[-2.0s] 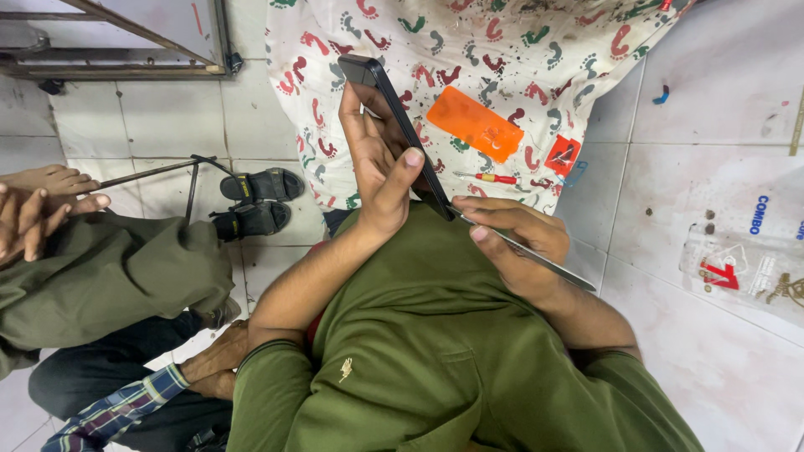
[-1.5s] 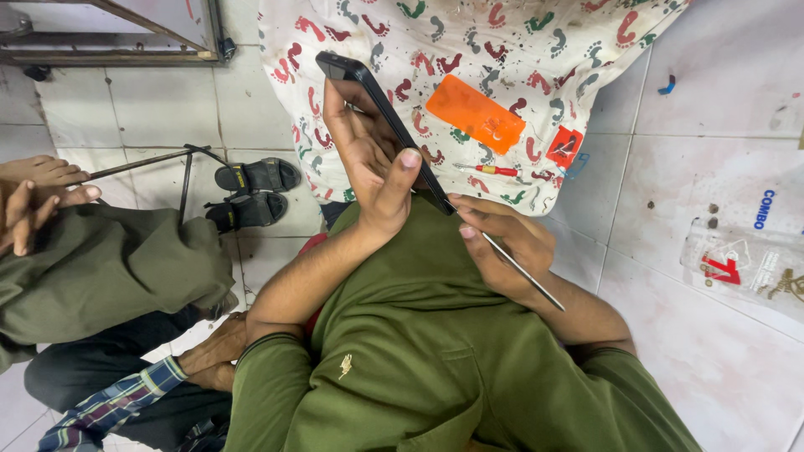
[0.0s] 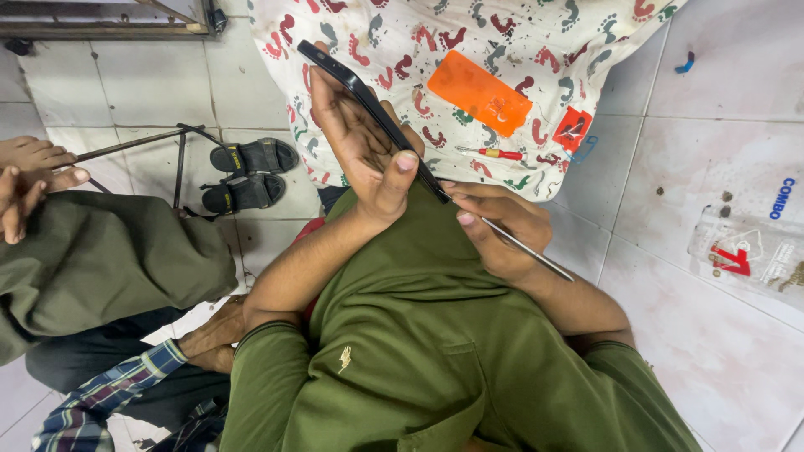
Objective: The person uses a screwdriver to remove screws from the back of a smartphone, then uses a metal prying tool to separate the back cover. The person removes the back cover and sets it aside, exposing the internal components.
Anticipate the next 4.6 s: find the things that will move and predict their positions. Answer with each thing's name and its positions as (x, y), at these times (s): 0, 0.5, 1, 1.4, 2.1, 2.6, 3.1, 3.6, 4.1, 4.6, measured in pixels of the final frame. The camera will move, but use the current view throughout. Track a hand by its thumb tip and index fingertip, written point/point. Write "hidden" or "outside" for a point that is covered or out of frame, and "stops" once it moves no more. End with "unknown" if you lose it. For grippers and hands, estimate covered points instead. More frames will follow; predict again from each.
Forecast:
black smartphone: (374, 119) (392, 118) (397, 78) (394, 87) (429, 97) (409, 83) (402, 79) (396, 74) stops
flat metal prying tool: (514, 242) (488, 195) (503, 107) (457, 85) stops
left hand: (410, 151)/(315, 67) (404, 142)/(347, 46) (426, 88)/(357, 29) (429, 93)/(356, 37) (454, 122)/(391, 45) (436, 97)/(367, 28) (430, 87)/(358, 20) (425, 80)/(352, 13) (425, 81)/(356, 15) (424, 84)/(356, 24)
right hand: (463, 212)/(463, 203) (466, 190)/(446, 189) (494, 114)/(503, 130) (450, 139)/(455, 123) (439, 166)/(451, 158) (433, 147)/(431, 130) (421, 141)/(420, 122) (420, 130)/(417, 113) (416, 129)/(416, 121) (424, 136)/(424, 128)

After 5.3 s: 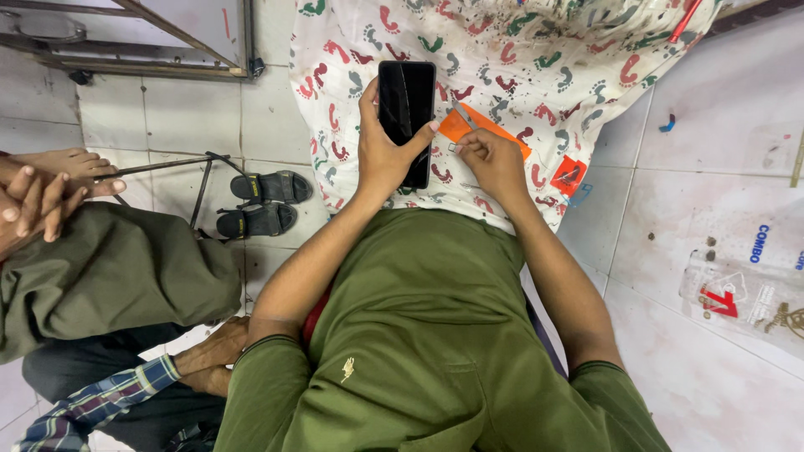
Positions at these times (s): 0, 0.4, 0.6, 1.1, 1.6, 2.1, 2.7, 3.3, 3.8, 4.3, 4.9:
black smartphone: (406, 123) (400, 124) (400, 121) (410, 130) (425, 142) (429, 145) (442, 156) (457, 176) (455, 179) (449, 203) (450, 196)
flat metal prying tool: (470, 122) (472, 124) (471, 121) (490, 142) stops
left hand: (435, 126)/(380, 78) (428, 125)/(372, 77) (426, 124)/(372, 80) (435, 135)/(384, 80) (455, 155)/(397, 95) (457, 160)/(403, 97) (460, 163)/(432, 118) (456, 178)/(442, 141) (458, 194)/(440, 152) (464, 216)/(453, 175) (466, 178)/(446, 175)
right hand: (459, 151)/(459, 146) (451, 135)/(451, 130) (459, 132)/(459, 124) (459, 188)/(454, 179) (457, 205)/(455, 200) (456, 210)/(456, 206) (454, 221)/(466, 164) (487, 172)/(485, 128) (500, 178)/(502, 134) (508, 225)/(484, 156) (509, 203)/(499, 157)

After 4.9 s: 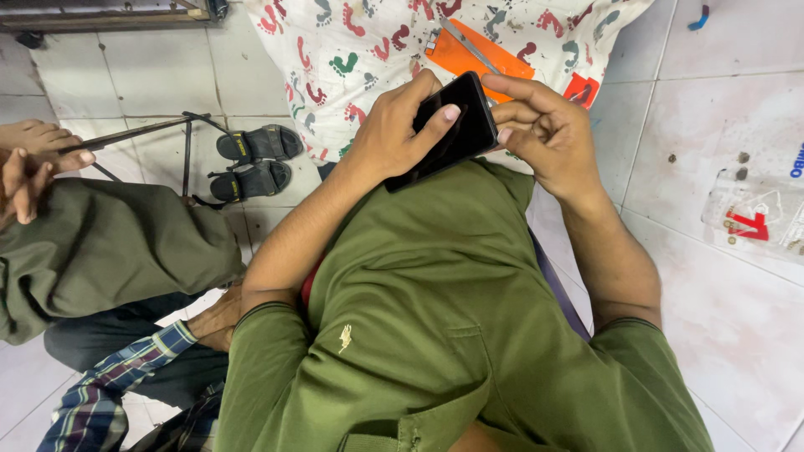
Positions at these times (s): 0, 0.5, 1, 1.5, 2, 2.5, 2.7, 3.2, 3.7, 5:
black smartphone: (437, 133) (442, 127) (440, 107) (432, 99) (421, 93) (407, 94) (412, 118) (412, 138) (421, 166) (434, 169)
flat metal prying tool: (470, 48) (470, 48) (470, 48) (470, 48) (470, 48) (466, 47) (470, 48) (563, 73) (530, 183) (511, 175)
left hand: (454, 109)/(432, 108) (453, 98)/(430, 97) (433, 79)/(424, 83) (416, 72)/(415, 87) (402, 60)/(413, 85) (409, 80)/(411, 64) (424, 101)/(413, 86) (436, 157)/(448, 139) (447, 185)/(458, 164) (463, 195)/(454, 167)
right hand: (506, 135)/(491, 81) (509, 116)/(492, 75) (436, 151)/(496, 39) (437, 173)/(440, 97) (430, 173)/(426, 97) (490, 70)/(497, 56) (489, 66)/(495, 61) (528, 124)/(533, 121) (508, 192)/(516, 184) (486, 189)/(501, 182)

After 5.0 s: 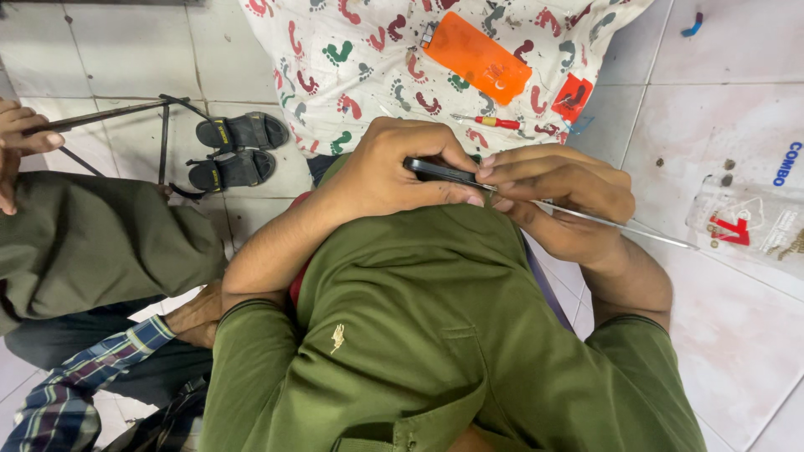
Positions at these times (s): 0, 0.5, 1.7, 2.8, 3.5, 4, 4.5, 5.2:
black smartphone: (442, 173) (443, 173) (451, 174) (456, 166) (472, 159) (452, 180) (442, 202) (348, 95)
flat metal prying tool: (588, 217) (576, 223) (569, 246) (567, 212) (615, 196) (591, 185) (558, 248) (471, 122)
left hand: (471, 200)/(463, 171) (472, 201)/(458, 175) (475, 197)/(458, 174) (476, 188)/(465, 164) (467, 172)/(476, 140) (453, 197)/(451, 166) (446, 218)/(438, 192) (312, 39)/(376, 51)
right hand: (497, 196)/(513, 189) (494, 201)/(504, 191) (499, 206)/(515, 208) (490, 188)/(491, 174) (539, 168)/(558, 159) (518, 181)/(528, 176) (496, 211)/(498, 207) (496, 159)/(494, 141)

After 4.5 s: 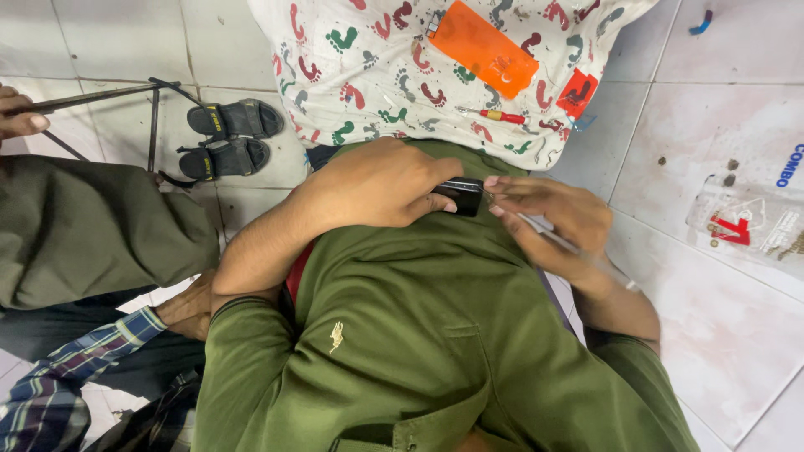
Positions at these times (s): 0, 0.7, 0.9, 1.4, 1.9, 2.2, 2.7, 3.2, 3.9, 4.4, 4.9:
black smartphone: (446, 193) (351, 79) (362, 80) (419, 109) (436, 140) (437, 141) (429, 137) (433, 138) (433, 141) (431, 127) (413, 132)
flat metal prying tool: (565, 244) (472, 114) (473, 118) (464, 120) (449, 123) stops
left hand: (450, 210)/(442, 183) (316, 18)/(382, 33) (319, 13)/(380, 35) (432, 60)/(426, 27) (473, 100)/(464, 106) (472, 100)/(463, 112) (466, 88)/(465, 105) (479, 95)/(456, 126) (473, 99)/(461, 105) (464, 86)/(466, 112) (401, 29)/(459, 80)
right hand: (501, 204)/(503, 200) (499, 152)/(497, 133) (490, 146)/(493, 120) (427, 169)/(421, 142) (413, 185)/(416, 167) (407, 190)/(415, 163) (395, 208)/(387, 176) (400, 208)/(386, 197) (395, 218)/(378, 204) (393, 207)/(372, 184) (441, 162)/(425, 93)

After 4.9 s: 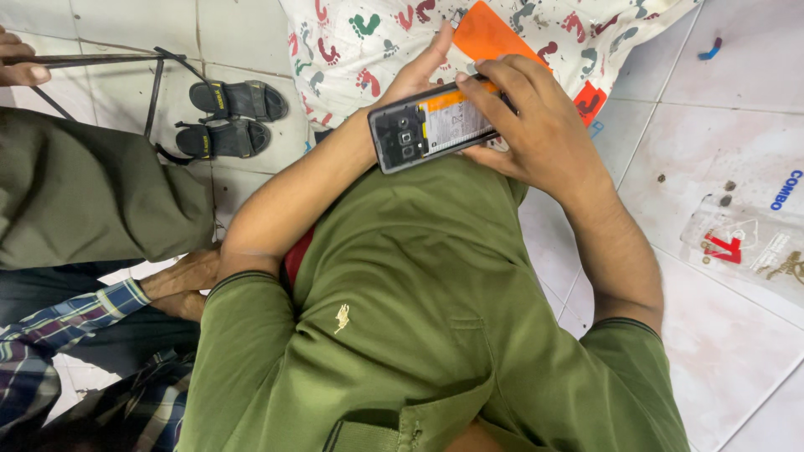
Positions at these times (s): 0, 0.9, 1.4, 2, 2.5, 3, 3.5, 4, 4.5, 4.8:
black smartphone: (442, 123) (446, 119) (439, 114) (442, 108) (452, 108) (428, 95) (416, 89) (436, 108) (443, 120) (443, 119)
flat metal prying tool: (510, 108) (510, 108) (510, 108) (510, 108) (510, 108) (510, 108) (501, 93) (613, 138) (539, 100) (503, 99)
left hand: (440, 19)/(491, 77) (329, 76)/(465, 59) (323, 64)/(457, 52) (350, 7)/(461, 16) (359, 13)/(438, 17) outside/(412, 17) outside/(408, 4) (348, 7)/(429, 20) (363, 12)/(444, 33) (364, 20)/(442, 38)
right hand: (467, 156)/(464, 83) (433, 168)/(508, 113) (428, 167)/(497, 110) (459, 198)/(499, 117) (475, 183)/(519, 108) (552, 86)/(552, 75) (515, 117)/(519, 109) (582, 131)/(624, 121) (479, 129)/(482, 95) (475, 133)/(471, 96)

